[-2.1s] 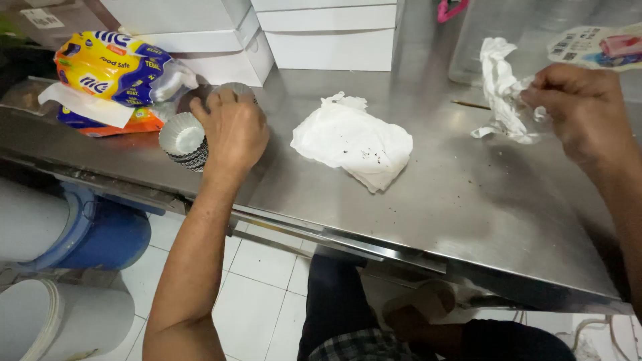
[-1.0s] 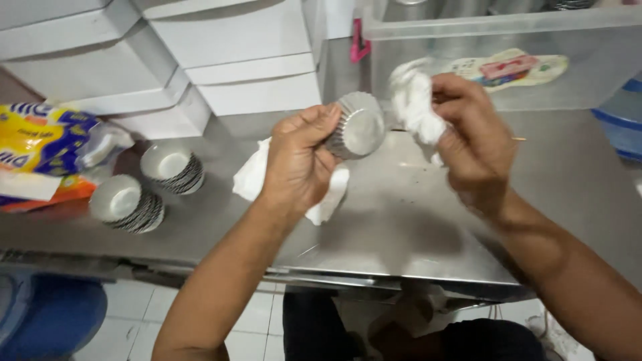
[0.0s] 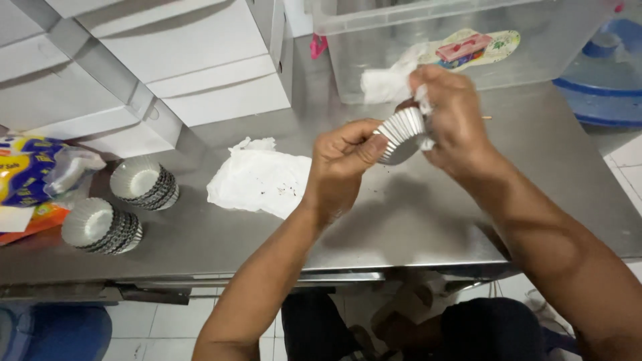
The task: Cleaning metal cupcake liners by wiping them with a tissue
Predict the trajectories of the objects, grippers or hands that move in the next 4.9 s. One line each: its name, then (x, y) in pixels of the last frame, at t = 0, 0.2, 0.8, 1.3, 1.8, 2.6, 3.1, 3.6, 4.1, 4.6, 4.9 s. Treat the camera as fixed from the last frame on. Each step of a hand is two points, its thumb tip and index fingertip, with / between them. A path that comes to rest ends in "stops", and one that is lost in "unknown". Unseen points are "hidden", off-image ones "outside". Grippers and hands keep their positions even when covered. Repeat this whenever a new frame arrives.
fluted metal cupcake liner: (403, 136) (366, 133) (370, 156) (371, 156) (372, 155) (358, 147) (346, 144) (349, 132) (342, 129) (353, 142) (347, 126)
crumpled white wiping tissue: (397, 84) (385, 103) (366, 112) (347, 137) (375, 105) (398, 113) (362, 133) (371, 139) (371, 128) (362, 131) (419, 92)
left hand: (384, 131)/(392, 134) (336, 114)/(341, 119) (336, 109)/(361, 152) (320, 98)/(329, 143) (354, 115)/(360, 145) (341, 103)/(355, 145) (335, 97)/(349, 132) (339, 88)/(338, 122) (316, 88)/(324, 124) (339, 112)/(352, 124) (319, 87)/(331, 85)
right hand: (410, 86)/(402, 94) (395, 84)/(387, 80) (372, 118)/(366, 129) (356, 133)/(346, 129) (390, 91)/(405, 116) (396, 84)/(392, 106) (366, 126)/(366, 133) (363, 122)/(372, 139) (360, 122)/(360, 98) (364, 110)/(372, 121) (421, 54)/(391, 92)

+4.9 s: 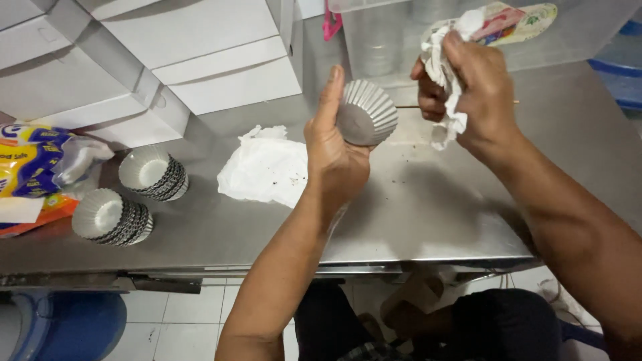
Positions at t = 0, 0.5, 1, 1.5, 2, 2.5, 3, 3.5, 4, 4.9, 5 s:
fluted metal cupcake liner: (365, 113) (366, 122) (384, 149) (362, 120) (384, 117) (366, 110) (358, 112) (348, 97) (340, 107) (364, 120) (361, 130)
crumpled white wiping tissue: (445, 75) (388, 117) (394, 126) (383, 122) (445, 74) (357, 134) (342, 146) (357, 153) (409, 86) (433, 79) (427, 75)
left hand: (337, 71)/(348, 70) (359, 140)/(357, 85) (378, 86)/(388, 117) (345, 85)/(346, 122) (363, 88)/(365, 104) (356, 147)/(365, 125) (336, 104)/(342, 111) (313, 82)/(325, 84) (303, 79)/(312, 94) (357, 88)/(342, 84) (359, 97)/(355, 98)
right hand: (451, 33)/(415, 75) (376, 122)/(383, 120) (386, 140)/(397, 149) (369, 125)/(372, 129) (444, 45)/(451, 69) (374, 137)/(363, 116) (359, 142)/(343, 140) (361, 148)/(370, 150) (422, 85)/(426, 109) (445, 56)/(453, 61) (446, 85)/(421, 53)

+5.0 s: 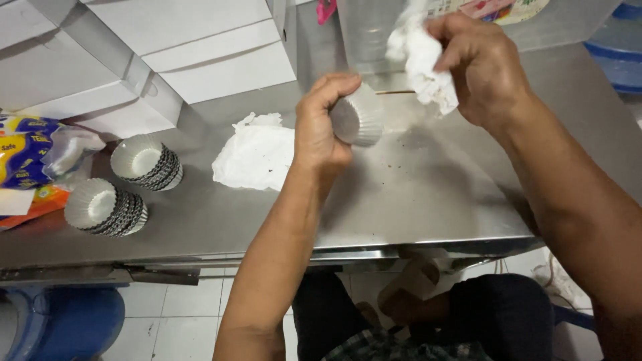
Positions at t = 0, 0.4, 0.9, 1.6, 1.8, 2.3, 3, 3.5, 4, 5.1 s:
fluted metal cupcake liner: (357, 115) (391, 150) (367, 138) (354, 119) (355, 118) (358, 118) (361, 117) (351, 112) (351, 125) (347, 96)
crumpled white wiping tissue: (423, 58) (389, 72) (407, 77) (361, 77) (352, 86) (355, 82) (364, 80) (361, 71) (356, 79) (412, 50)
left hand: (354, 81)/(351, 83) (403, 90)/(407, 84) (382, 92)/(381, 82) (345, 67)/(365, 59) (342, 59)/(359, 75) (348, 68)/(350, 81) (356, 71)/(380, 81) (340, 70)/(361, 72) (334, 77)/(355, 85) (304, 47)/(357, 72)
right hand: (442, 68)/(417, 36) (411, 78)/(420, 50) (410, 91)/(408, 53) (355, 137)/(377, 137) (365, 140)/(354, 110) (375, 157)/(350, 117) (373, 103)/(366, 95) (354, 118)/(356, 104) (372, 121)/(359, 123) (418, 74)/(414, 56)

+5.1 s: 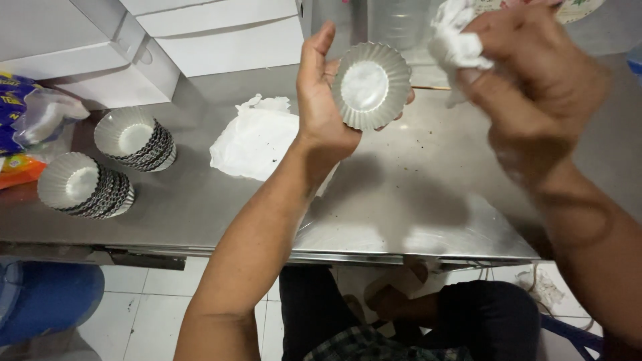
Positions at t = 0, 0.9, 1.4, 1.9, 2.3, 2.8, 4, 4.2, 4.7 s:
fluted metal cupcake liner: (370, 86) (406, 138) (410, 122) (410, 123) (437, 97) (459, 98) (434, 102) (430, 102) (423, 96)
crumpled white wiping tissue: (456, 42) (407, 115) (492, 58) (474, 97) (496, 81) (545, 69) (478, 90) (473, 98) (469, 91)
left hand: (329, 24)/(385, 61) (367, 32)/(416, 123) (333, 23)/(428, 98) (328, 35)/(425, 93) (421, 95)/(448, 68) (441, 80)/(445, 111) (416, 81)/(407, 99) (413, 81)/(405, 102) (387, 47)/(405, 116)
right hand: (458, 71)/(457, 50) (413, 121)/(412, 111) (494, 34)/(502, 26) (459, 103)/(461, 89) (490, 69)/(498, 77) (548, 64)/(555, 51) (475, 85)/(470, 67) (463, 110)/(458, 70) (456, 102)/(458, 70)

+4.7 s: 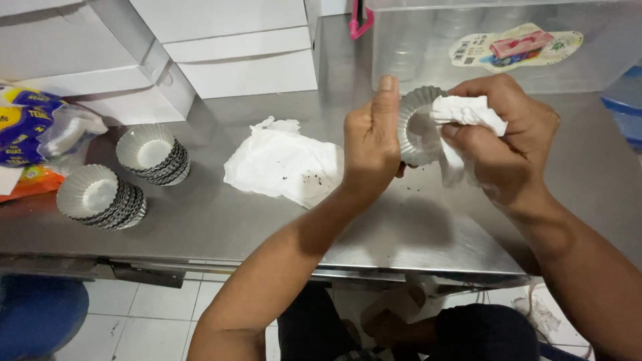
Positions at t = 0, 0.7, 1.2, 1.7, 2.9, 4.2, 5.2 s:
fluted metal cupcake liner: (423, 125) (407, 114) hidden hidden (395, 122) (387, 118) (409, 108)
crumpled white wiping tissue: (462, 122) (492, 93) (402, 112) (391, 107) (506, 68) (380, 151) (431, 119)
left hand: (392, 84)/(407, 142) (378, 85)/(408, 87) (387, 83)/(404, 108) (382, 85)/(364, 116) (376, 74)/(388, 92) (384, 82)/(391, 110) (404, 87)/(426, 96)
right hand: (451, 132)/(452, 104) (483, 90)/(507, 57) (394, 173)/(399, 131) (404, 166)/(395, 127) (478, 88)/(501, 68) (391, 196)/(388, 171) (419, 119)/(410, 74)

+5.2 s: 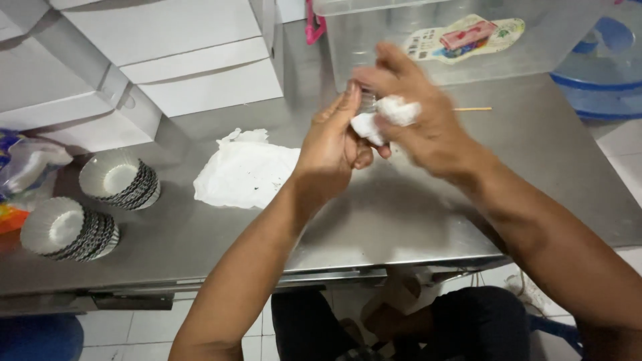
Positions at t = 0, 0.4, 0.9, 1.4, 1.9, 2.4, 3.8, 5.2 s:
fluted metal cupcake liner: (365, 106) (398, 124) outside hidden hidden hidden hidden hidden
crumpled white wiping tissue: (386, 115) (421, 86) (380, 116) (380, 131) (383, 130) (387, 129) (398, 100) (412, 100)
left hand: (357, 86)/(381, 93) (378, 102)/(394, 119) outside outside (499, 1)/(496, 3) outside/(494, 4) (381, 114)/(379, 110) (138, 190)/(146, 197)
right hand: (374, 117)/(361, 73) (416, 75)/(408, 49) (407, 118)/(399, 114) (402, 137)/(397, 131) (412, 131)/(403, 126) (414, 132)/(402, 126) (390, 101)/(390, 101) (412, 96)/(411, 81)

